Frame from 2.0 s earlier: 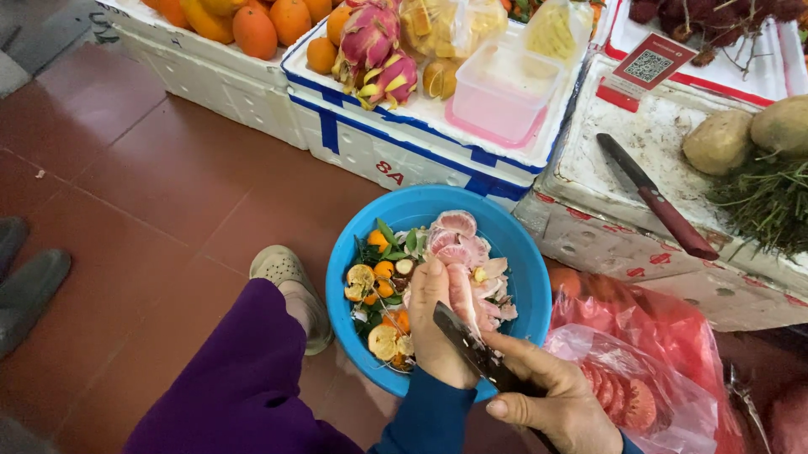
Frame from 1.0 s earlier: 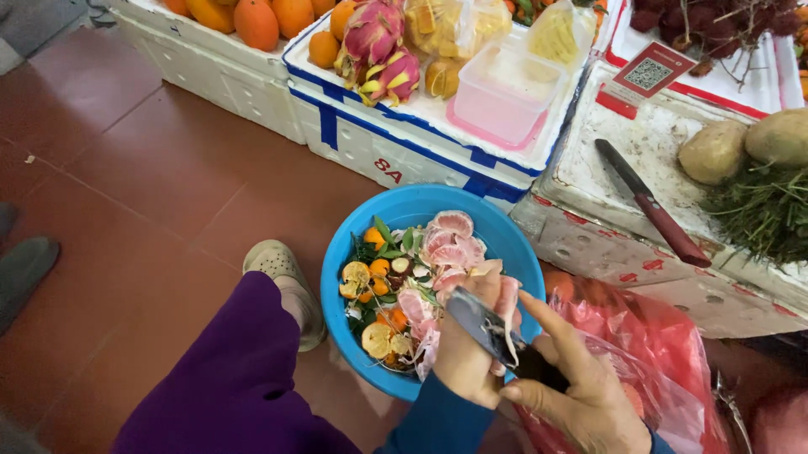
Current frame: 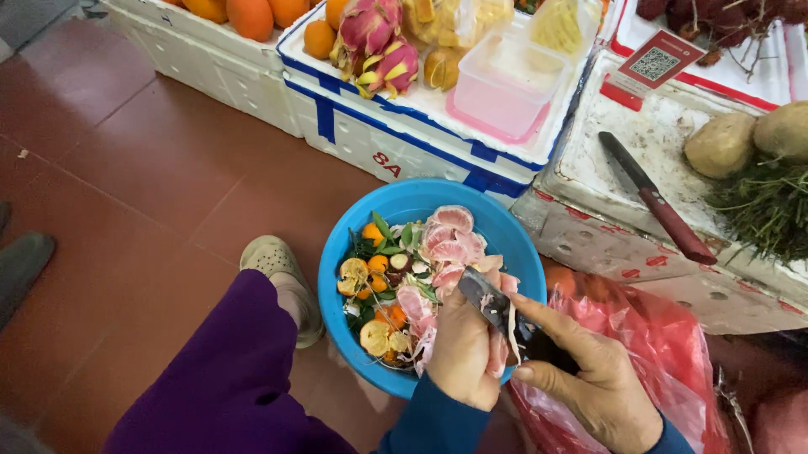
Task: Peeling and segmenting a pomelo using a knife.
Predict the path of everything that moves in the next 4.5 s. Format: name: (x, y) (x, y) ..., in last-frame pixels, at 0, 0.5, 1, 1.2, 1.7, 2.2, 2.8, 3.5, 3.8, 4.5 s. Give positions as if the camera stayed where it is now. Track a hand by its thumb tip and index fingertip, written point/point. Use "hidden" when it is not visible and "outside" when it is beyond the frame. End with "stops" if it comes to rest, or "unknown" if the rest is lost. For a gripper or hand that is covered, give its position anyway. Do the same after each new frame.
dark-bladed knife with brown handle: (525, 332) (579, 344) (574, 341) (554, 310) (508, 375) stops
pink pomelo segment: (500, 330) (496, 334) (483, 348) (489, 381) (472, 313) (478, 313) (483, 312) (491, 290) (475, 292) (476, 290)
left hand: (488, 278)/(499, 277) (503, 293)/(517, 298) (505, 307)/(508, 315) (520, 335)/(525, 344) (456, 268)/(472, 286) (455, 266)/(473, 276) (459, 265)/(478, 278) (480, 279)/(499, 267) (453, 274)/(467, 254) (438, 272)/(461, 248)
right hand: (522, 378)/(521, 305) (596, 336)/(541, 289) (596, 334)/(538, 290) (540, 271)/(512, 256) (500, 312)/(500, 297) (500, 312)/(490, 303) (506, 301)/(495, 294) (527, 292)/(513, 297) (518, 306)/(503, 313) (501, 321)/(501, 315)

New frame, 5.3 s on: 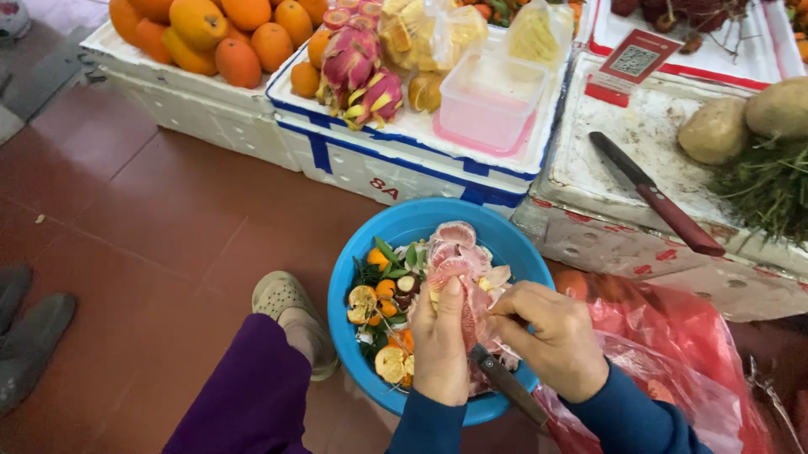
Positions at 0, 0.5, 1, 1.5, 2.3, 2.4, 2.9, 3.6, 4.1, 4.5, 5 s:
pink pomelo segment: (460, 300) (425, 309) (448, 289) (478, 299) (490, 301) (489, 302) (499, 306) (469, 306) (467, 309) (462, 303) (480, 323)
left hand: (448, 282)/(465, 273) (401, 280)/(422, 270) (434, 281)/(428, 263) (469, 302)/(463, 271) (490, 313)/(479, 282) (488, 312)/(480, 282) (489, 309)/(504, 287) (450, 294)/(462, 274) (442, 289)/(459, 275) (433, 290)/(459, 293) (456, 288)/(479, 292)
right hand: (495, 318)/(501, 312) (502, 303)/(504, 300) (469, 315)/(464, 282) (521, 286)/(514, 273) (531, 289)/(528, 278) (534, 290)/(529, 279) (520, 309)/(510, 310) (487, 335)/(485, 334) (494, 329)/(492, 332) (479, 338)/(482, 336) (539, 299)/(535, 272)

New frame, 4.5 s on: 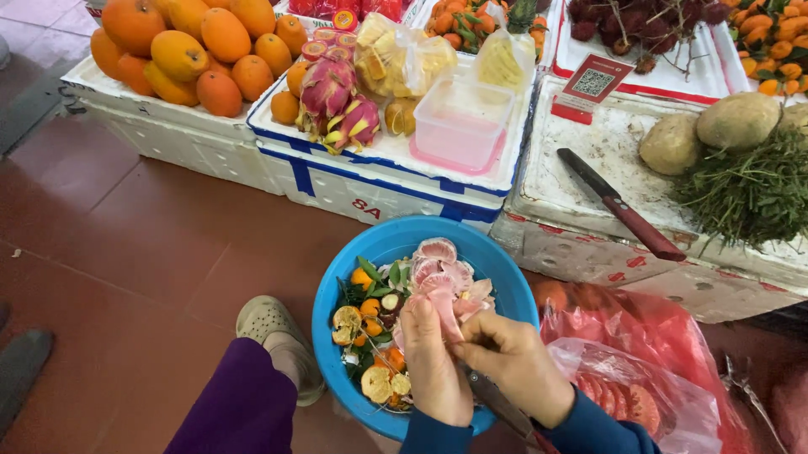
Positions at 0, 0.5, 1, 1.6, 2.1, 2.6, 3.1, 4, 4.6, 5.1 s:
pink pomelo segment: (443, 315) (460, 334) (462, 335) (416, 320) (437, 307) (441, 311) (438, 310) (453, 319) (456, 314) (432, 309)
left hand: (413, 304)/(439, 306) (436, 301)/(459, 303) (430, 303)/(457, 296) (367, 303)/(411, 294) (427, 302)/(428, 286) (427, 302)/(427, 288) (425, 301)/(421, 286) (437, 304)/(442, 288) (446, 304)/(441, 286) (437, 306)/(426, 295)
right hand: (462, 349)/(465, 347) (514, 308)/(510, 282) (479, 326)/(481, 321) (473, 327)/(473, 317) (457, 311)/(454, 302) (469, 307)/(460, 302) (467, 310)/(460, 312) (483, 320)/(479, 322) (477, 317)/(472, 314) (490, 309)/(487, 306)

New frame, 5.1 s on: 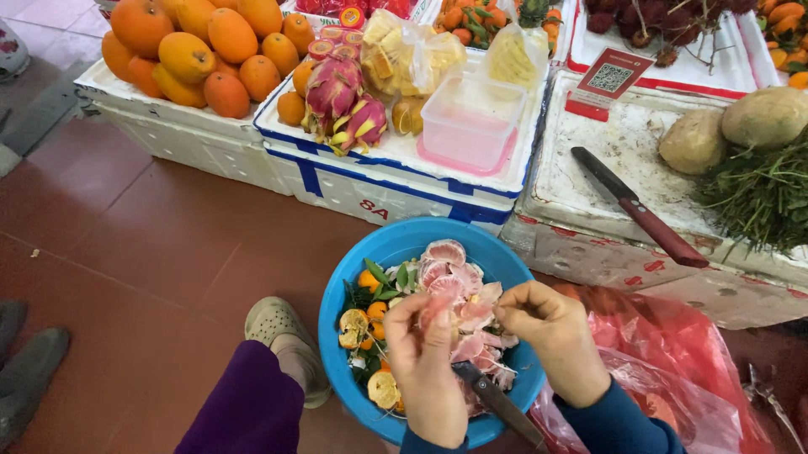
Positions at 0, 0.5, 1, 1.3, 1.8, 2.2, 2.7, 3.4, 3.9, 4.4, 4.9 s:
pink pomelo segment: (439, 315) (455, 316) (451, 322) (450, 319) (446, 311) (442, 306) (436, 311) (437, 317) (445, 316) (434, 323) (419, 318)
left hand: (445, 313)/(433, 301) (445, 310)/(437, 293) (433, 307)/(434, 290) (435, 310)/(431, 292) (437, 307)/(431, 290) (436, 309)/(427, 296) (435, 312)/(424, 302) (421, 303)/(422, 285) (432, 307)/(430, 288) (404, 302)/(421, 307) (378, 307)/(411, 299)
right hand: (500, 315)/(497, 312) (474, 322)/(471, 318) (484, 327)/(480, 325) (483, 328)/(479, 321) (466, 333)/(468, 329) (480, 317)/(481, 310) (455, 340)/(457, 329) (478, 343)/(475, 337) (474, 354)/(470, 347) (464, 359)/(462, 349) (482, 340)/(475, 343)

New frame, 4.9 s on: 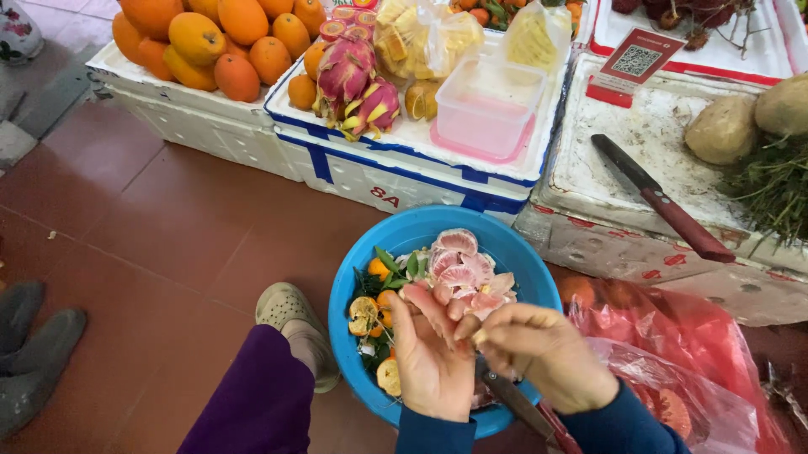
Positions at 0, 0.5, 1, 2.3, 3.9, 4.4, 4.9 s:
dark-bladed knife with brown handle: (510, 395) (510, 395) (502, 381) (507, 402) (502, 405) (497, 407) (497, 397)
pink pomelo segment: (431, 311) (447, 320) (447, 329) (441, 334) hidden hidden (456, 330)
left hand: (389, 299)/(423, 291) (409, 300)/(445, 284) (411, 294)/(440, 276) (395, 302)/(430, 313) unknown
right hand: (495, 335)/(487, 338) (476, 338)/(467, 306) (488, 378)/(488, 334) (521, 442)/(513, 370) (513, 451)/(517, 368) (499, 450)/(491, 358) (516, 446)/(503, 366)

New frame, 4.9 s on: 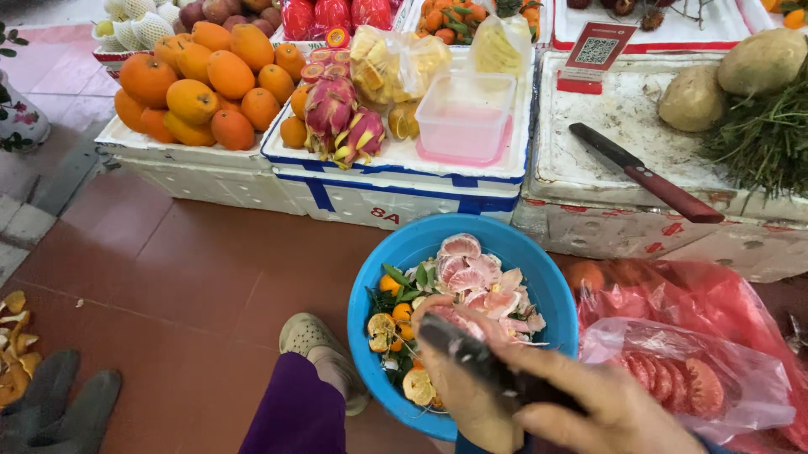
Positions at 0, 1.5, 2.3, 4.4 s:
dark-bladed knife with brown handle: (502, 376) (510, 390) (519, 407) (529, 398)
pink pomelo segment: (457, 322) hidden (466, 333) (494, 338)
right hand: (528, 420)/(504, 347) (542, 434)/(519, 360) (548, 449)/(530, 371) (544, 407)/(511, 352)

